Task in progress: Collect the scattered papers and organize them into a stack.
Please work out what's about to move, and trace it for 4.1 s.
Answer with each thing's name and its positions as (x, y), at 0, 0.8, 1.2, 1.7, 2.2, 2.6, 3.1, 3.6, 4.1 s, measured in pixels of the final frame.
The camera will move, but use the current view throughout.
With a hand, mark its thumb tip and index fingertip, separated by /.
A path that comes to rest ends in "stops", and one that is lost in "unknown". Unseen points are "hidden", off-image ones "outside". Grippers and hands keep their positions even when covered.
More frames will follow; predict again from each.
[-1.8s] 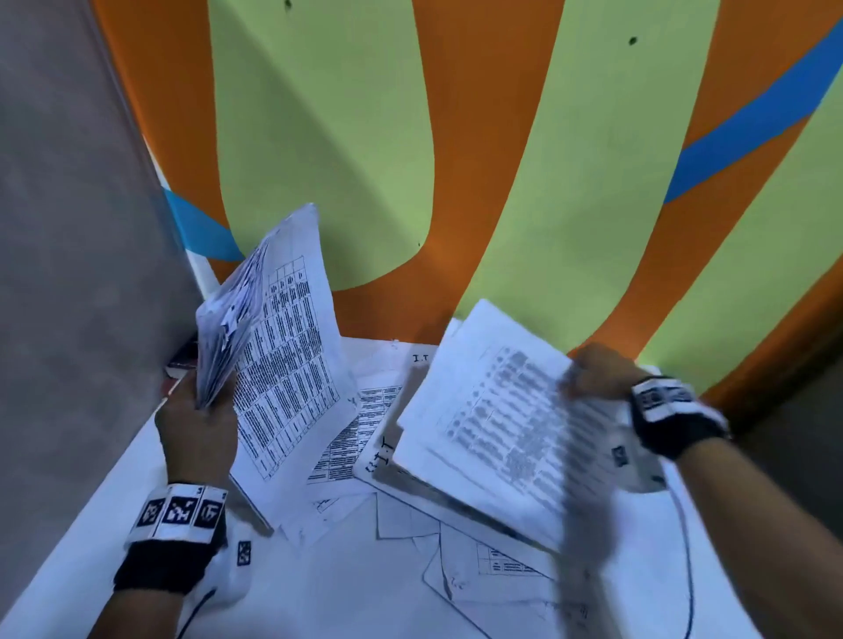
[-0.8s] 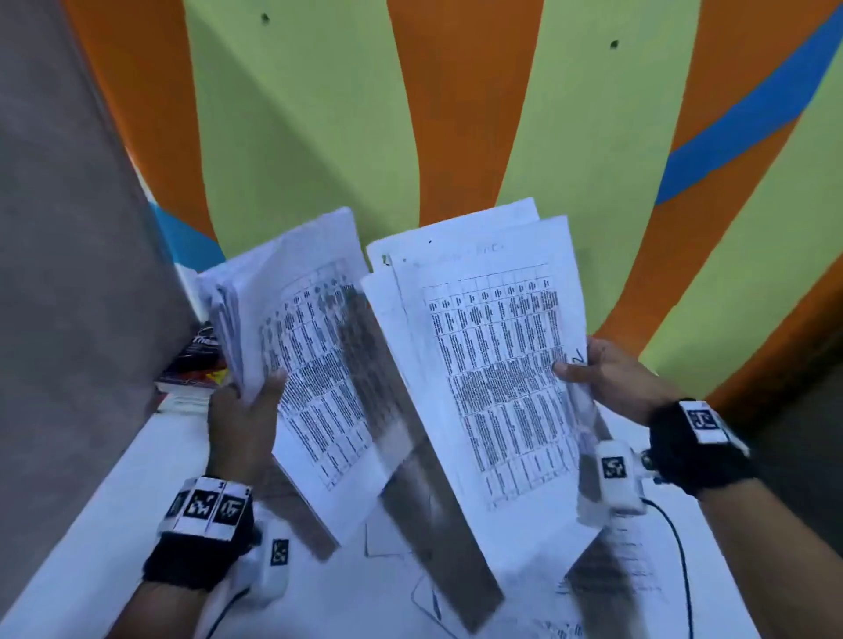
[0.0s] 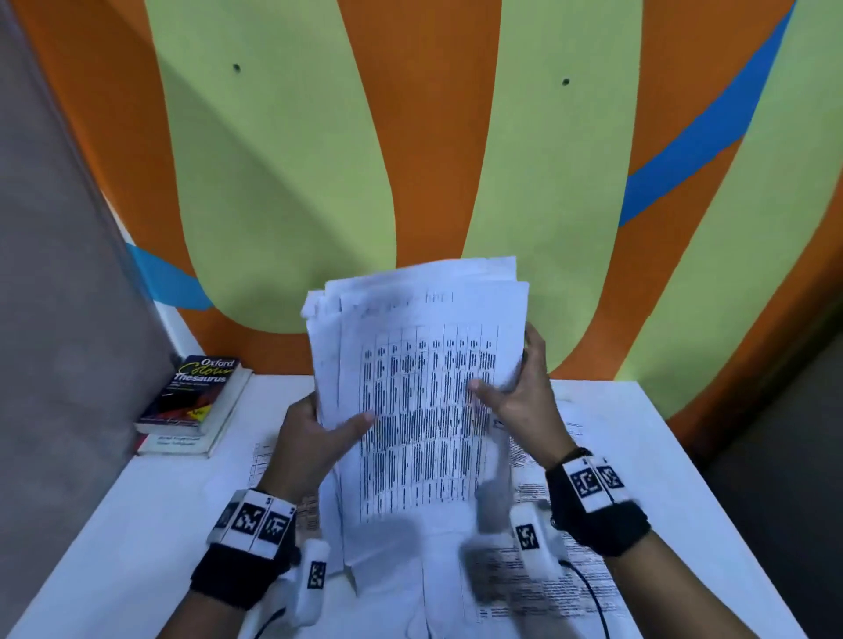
thick stack of printed papers: (416, 415) (410, 350) (400, 378) (386, 397) (390, 370) (360, 370) (320, 350) (297, 348) (283, 349)
small bunch of printed sheets: (540, 567) (540, 567) (540, 567) (540, 567) (540, 567) (518, 552) (513, 502) (515, 448) (515, 419)
left hand: (373, 415)/(365, 399) (348, 305)/(348, 311) (368, 357)/(354, 353) (363, 378)/(326, 344) (354, 351)/(334, 330) (315, 378)/(308, 386) (286, 371)/(283, 385) (266, 371)/(263, 384) (261, 374)/(259, 396)
right hand: (468, 379)/(512, 322) (478, 332)/(497, 300) (458, 379)/(463, 357) (448, 340)/(458, 286) (457, 337)/(470, 307) (501, 504)/(489, 456) (536, 449)/(523, 433) (526, 414)/(520, 403) (534, 386)/(522, 378)

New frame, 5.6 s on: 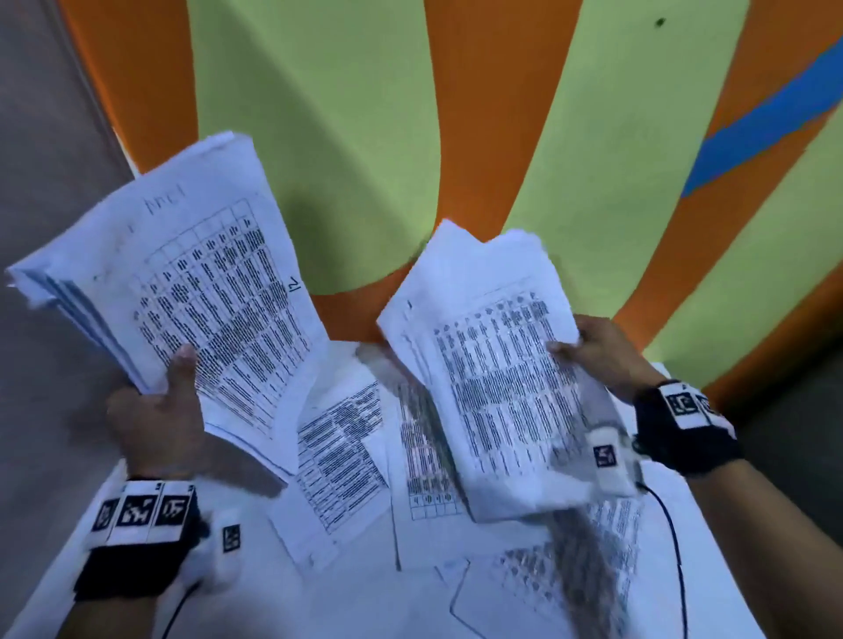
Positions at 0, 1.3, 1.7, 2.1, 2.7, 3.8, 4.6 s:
thick stack of printed papers: (204, 310) (289, 336) (265, 335) (404, 397) (463, 412) (490, 382) (472, 381)
small bunch of printed sheets: (501, 382) (446, 472) (490, 432) (522, 390) hidden hidden hidden
left hand: (187, 341)/(181, 367) (268, 361)/(254, 383) (243, 347)/(227, 358) (346, 381)/(359, 370) (419, 378)/(405, 371) (450, 344)/(423, 295) (434, 348)/(408, 306)
right hand: (543, 343)/(544, 341) (488, 424)/(506, 415) (518, 401)/(532, 368) (528, 396)/(528, 376) (542, 354)/(525, 349) (553, 340)/(647, 266) (545, 349)/(584, 303)

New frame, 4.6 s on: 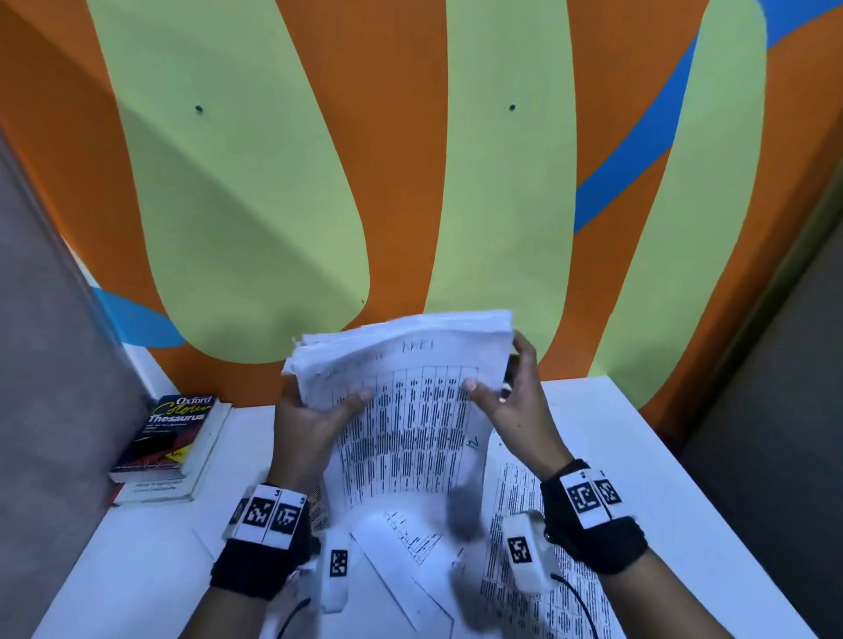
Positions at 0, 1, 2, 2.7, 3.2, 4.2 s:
thick stack of printed papers: (407, 419) (384, 405) (313, 380) (220, 382) (251, 390) (260, 390)
printed table sheets: (533, 560) (524, 562) (569, 472) (476, 482) (477, 480) (480, 449)
left hand: (367, 394)/(340, 360) (344, 411)/(331, 430) (279, 388)/(269, 418) (194, 400)/(182, 421) (226, 405)/(197, 437) (239, 402)/(232, 424)
right hand: (469, 380)/(498, 334) (495, 467)/(516, 435) (611, 441)/(635, 439) (474, 429)/(472, 422) (473, 433)/(472, 427) (489, 414)/(478, 394)

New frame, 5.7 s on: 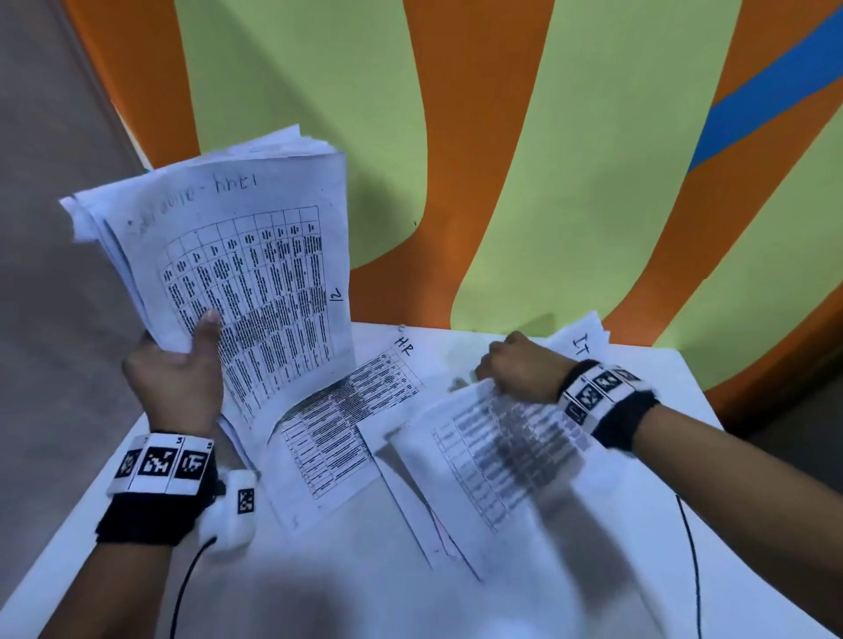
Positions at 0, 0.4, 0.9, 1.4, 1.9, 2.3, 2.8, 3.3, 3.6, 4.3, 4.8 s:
thick stack of printed papers: (240, 292) (214, 304) (189, 302) (189, 293) (150, 309) (177, 304) (201, 309) (246, 303) (185, 301) (231, 309) (157, 295)
printed table sheets: (501, 455) (477, 469) (474, 465) (421, 429) (383, 428) (472, 437) (497, 492) (475, 378) (410, 395) (507, 482) (404, 419)
printed sheet: hidden hidden hidden (482, 487) (456, 473) hidden hidden hidden hidden hidden hidden
printed sheet: (402, 481) (423, 527) (409, 513) hidden hidden hidden hidden hidden hidden hidden hidden
left hand: (214, 306)/(206, 324) (185, 318)/(171, 369) (171, 319)/(146, 375) (164, 312)/(156, 337) (121, 328)/(99, 364) (145, 318)/(130, 345) (182, 328)/(173, 352) (217, 313)/(201, 317) (158, 314)/(160, 358) (199, 326)/(176, 319) (134, 312)/(115, 344)
right hand: (503, 381)/(480, 379) (445, 416)/(432, 405) (463, 401)/(434, 393) (417, 361)/(397, 362) (376, 363)/(371, 370) (454, 370)/(448, 370) (479, 429)/(464, 420) (498, 314)/(493, 319) (429, 334)/(436, 331) (511, 423)/(504, 414) (393, 346)/(387, 349)

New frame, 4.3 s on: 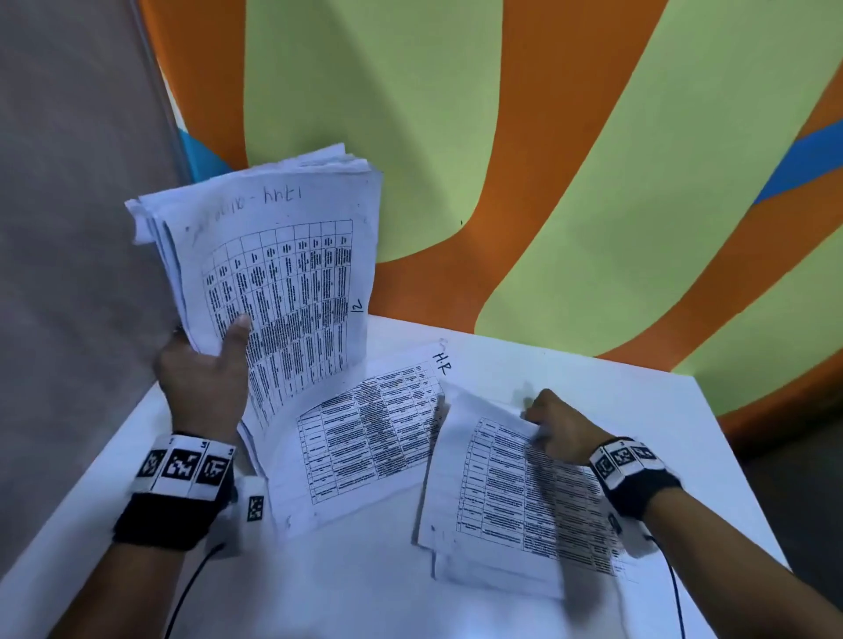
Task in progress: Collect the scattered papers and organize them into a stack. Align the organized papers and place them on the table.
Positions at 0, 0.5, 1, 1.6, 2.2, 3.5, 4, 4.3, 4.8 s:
thick stack of printed papers: (274, 296) (203, 275) (194, 282) (352, 343) (384, 468) (487, 354) (498, 355) (502, 358) (507, 357)
printed table sheets: (527, 498) (432, 425) (390, 451) (519, 431) (406, 450) hidden hidden hidden hidden
printed sheet marked HR: (369, 435) (369, 435) (289, 480) hidden hidden hidden hidden hidden hidden
left hand: (241, 312)/(214, 301) (177, 290)/(154, 325) (165, 297)/(156, 318) (331, 318)/(314, 300) (369, 410)/(377, 425) (448, 313)/(426, 303) (471, 312)/(459, 280) (467, 308)/(451, 289) (473, 297)/(462, 270)
right hand: (537, 439)/(528, 427) (428, 349)/(418, 351) (388, 385)/(369, 371) (509, 353)/(492, 371) (370, 473)/(355, 457) (557, 348)/(577, 326) (572, 344)/(603, 307) (574, 352)/(589, 333) (580, 349)/(606, 323)

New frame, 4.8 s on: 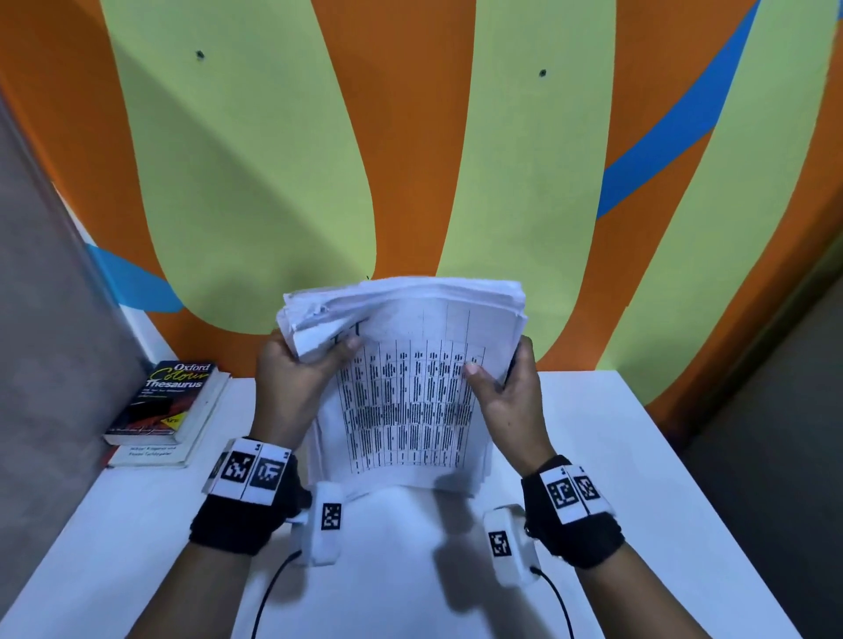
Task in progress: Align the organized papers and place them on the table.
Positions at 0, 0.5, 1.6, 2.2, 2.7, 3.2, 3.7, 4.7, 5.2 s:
thick stack of printed papers: (404, 389) (407, 411) (413, 372) (410, 400) (406, 420) (406, 417) (398, 412) (405, 358) (404, 394)
left hand: (358, 343)/(344, 322) (394, 356)/(391, 341) (307, 359)/(299, 372) (326, 394)/(292, 371) (322, 394)/(298, 372) (325, 405)/(299, 379) (313, 396)/(249, 346) (354, 325)/(345, 308) (360, 335)/(359, 341)
right hand: (471, 367)/(488, 341) (412, 352)/(435, 246) (548, 305)/(550, 326) (500, 397)/(524, 369) (504, 409)/(519, 385) (500, 419)/(507, 396) (504, 379)/(509, 375) (466, 321)/(493, 287) (472, 349)/(477, 329)

